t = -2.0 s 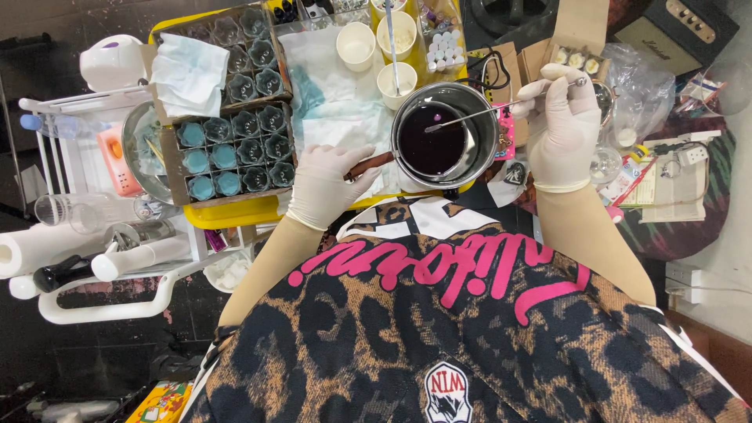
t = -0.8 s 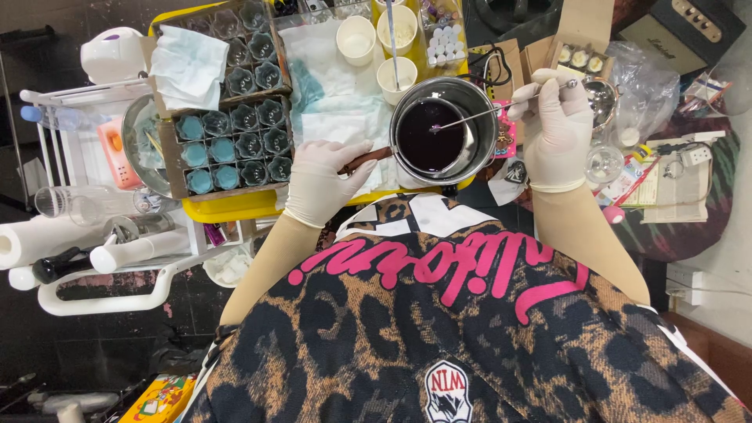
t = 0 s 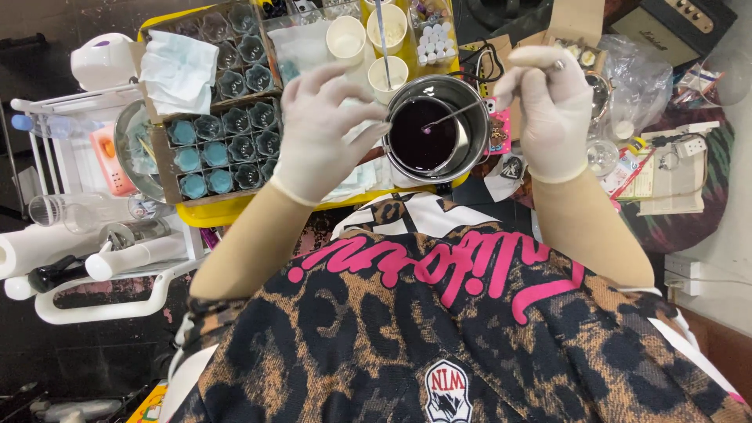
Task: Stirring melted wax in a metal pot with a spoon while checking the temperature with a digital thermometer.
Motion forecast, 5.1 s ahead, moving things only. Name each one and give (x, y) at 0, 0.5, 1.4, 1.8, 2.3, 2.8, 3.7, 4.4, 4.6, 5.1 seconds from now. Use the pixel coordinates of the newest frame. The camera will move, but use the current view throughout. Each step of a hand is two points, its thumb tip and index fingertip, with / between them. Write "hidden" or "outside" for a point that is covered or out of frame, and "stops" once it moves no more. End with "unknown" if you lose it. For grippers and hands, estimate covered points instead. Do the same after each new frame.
thin metal stirring rod with ball end: (491, 96) (477, 79) (492, 73) (512, 69) (537, 76) (509, 82) (508, 94) (522, 113) stops
left hand: (383, 129)/(381, 119) (447, 111)/(442, 102) (435, 128)/(429, 127) (432, 128)/(426, 127) (421, 133)/(417, 115) (426, 146)/(434, 83) (435, 108)/(428, 122) (394, 151)/(380, 119) (381, 168)/(358, 118) (374, 171)/(358, 123)
right hand: (530, 69)/(517, 64) (500, 40)/(486, 31) (535, 16)/(522, 26) (556, 21)/(541, 30) (599, 32)/(574, 43) (558, 40)/(541, 50) (548, 74)/(544, 75) (570, 91)/(578, 78) (571, 98)/(580, 83) (568, 92)/(576, 88)

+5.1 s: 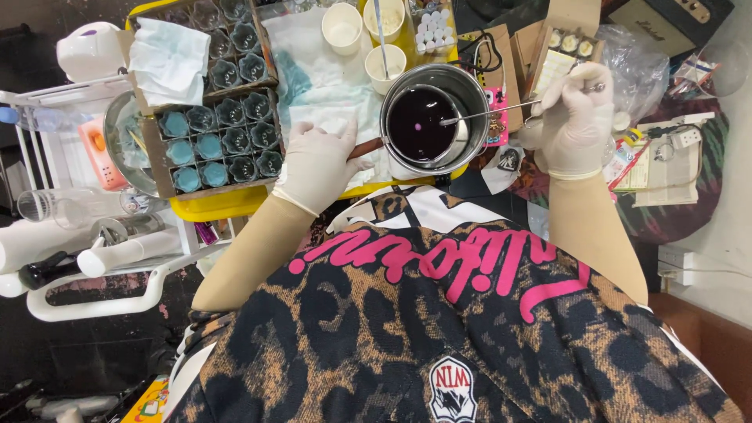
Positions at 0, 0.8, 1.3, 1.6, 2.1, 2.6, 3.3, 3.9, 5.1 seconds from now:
thin metal stirring rod with ball end: (523, 105) (530, 96) (546, 85) (531, 88) (537, 40) (363, 11) (389, 25) (384, 27) (387, 36)
left hand: (371, 166)/(354, 116) (369, 159)/(354, 115) (368, 160)/(354, 117) (369, 160)/(355, 118) (370, 160)/(358, 124) (371, 159)/(366, 120) (369, 158)/(367, 122) (373, 153)/(369, 123) (371, 146)/(362, 110)
right hand: (568, 86)/(575, 81) (583, 66)/(588, 55) (596, 51)/(601, 45) (580, 52)/(585, 41) (626, 14)/outside outside outside outside (386, 16)/outside

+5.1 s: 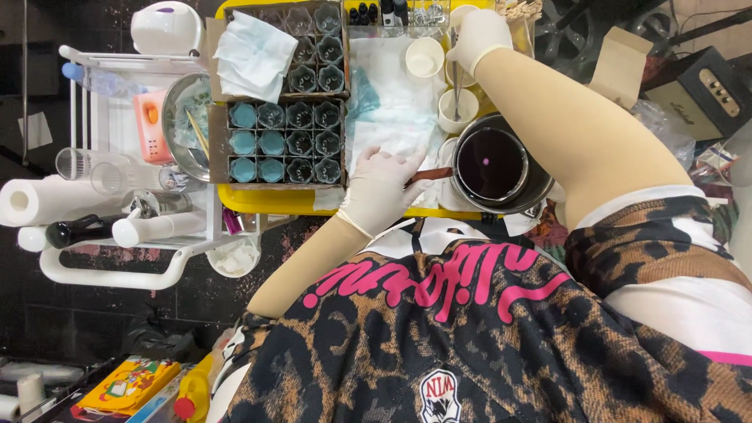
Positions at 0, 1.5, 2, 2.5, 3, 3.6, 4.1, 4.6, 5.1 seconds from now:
long flat-handled metal spoon: (456, 75) (491, 79) (611, 160) (577, 180) (554, 193) (564, 176) (535, 187) (561, 172) (542, 199)
right hand: (451, 56)/(466, 39) (477, 33)/(479, 24) (620, 113)/(624, 110) (546, 169)/(548, 166) (544, 173)/(548, 166) (559, 169)/(564, 165) (526, 171)/(531, 165) (556, 166)/(563, 161) (529, 187)/(534, 182)

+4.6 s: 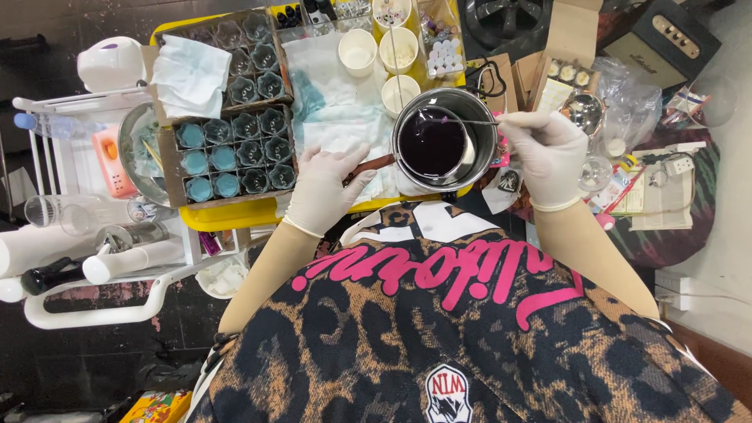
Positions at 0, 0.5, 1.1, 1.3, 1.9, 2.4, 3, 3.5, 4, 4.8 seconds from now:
long flat-handled metal spoon: (479, 122) (472, 154) (487, 139) (468, 165) (479, 152) (463, 138) (453, 150) (485, 136) (488, 144) (478, 125)
right hand: (504, 127)/(509, 121) (484, 153)/(487, 147) (495, 148)/(499, 141) (474, 164)/(475, 159) (486, 160)/(489, 158) (472, 150)/(475, 143) (464, 161)/(468, 154) (510, 143)/(516, 137) (503, 138)/(509, 133) (493, 134)/(497, 127)

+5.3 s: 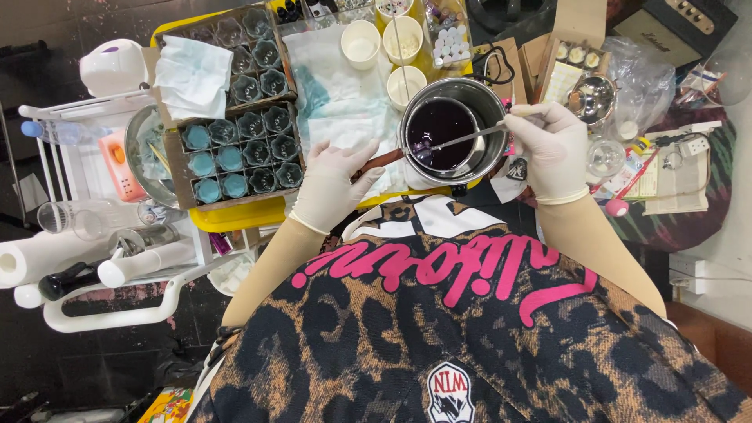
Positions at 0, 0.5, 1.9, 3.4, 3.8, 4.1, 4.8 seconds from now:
long flat-handled metal spoon: (477, 134) (484, 119) (481, 140) (456, 133) (462, 137) (468, 133) (468, 120)
left hand: (380, 173)/(378, 144) (380, 172)/(377, 143) (380, 173)/(377, 144) (368, 169)/(366, 143) (362, 171)/(362, 143) (362, 170)/(362, 144) (366, 156)/(367, 134)
right hand: (511, 120)/(515, 113) (499, 126)/(502, 117) (506, 128)/(509, 123) (473, 136)/(480, 132) (485, 142)/(496, 138) (478, 146)/(485, 138) (499, 120)/(506, 116)

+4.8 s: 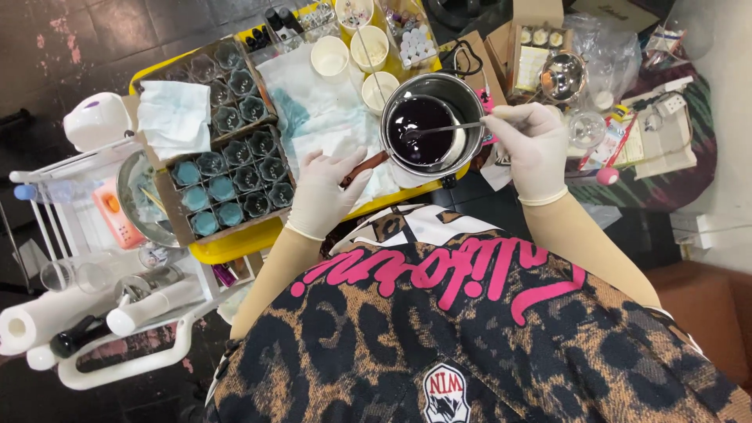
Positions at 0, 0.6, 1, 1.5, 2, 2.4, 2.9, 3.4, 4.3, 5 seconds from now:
long flat-handled metal spoon: (461, 126) (469, 136) (470, 133) (477, 124) (463, 130) (454, 164) (478, 146) (464, 130) (471, 143) (473, 154)
right hand: (490, 122)/(496, 117) (488, 126)/(491, 121) (499, 114)/(500, 111) (515, 104)/(516, 99) (486, 141)/(490, 137) (467, 170)/(469, 164) (488, 146)/(491, 142) (476, 136)/(478, 129) (483, 148)/(485, 143) (486, 155)/(488, 151)

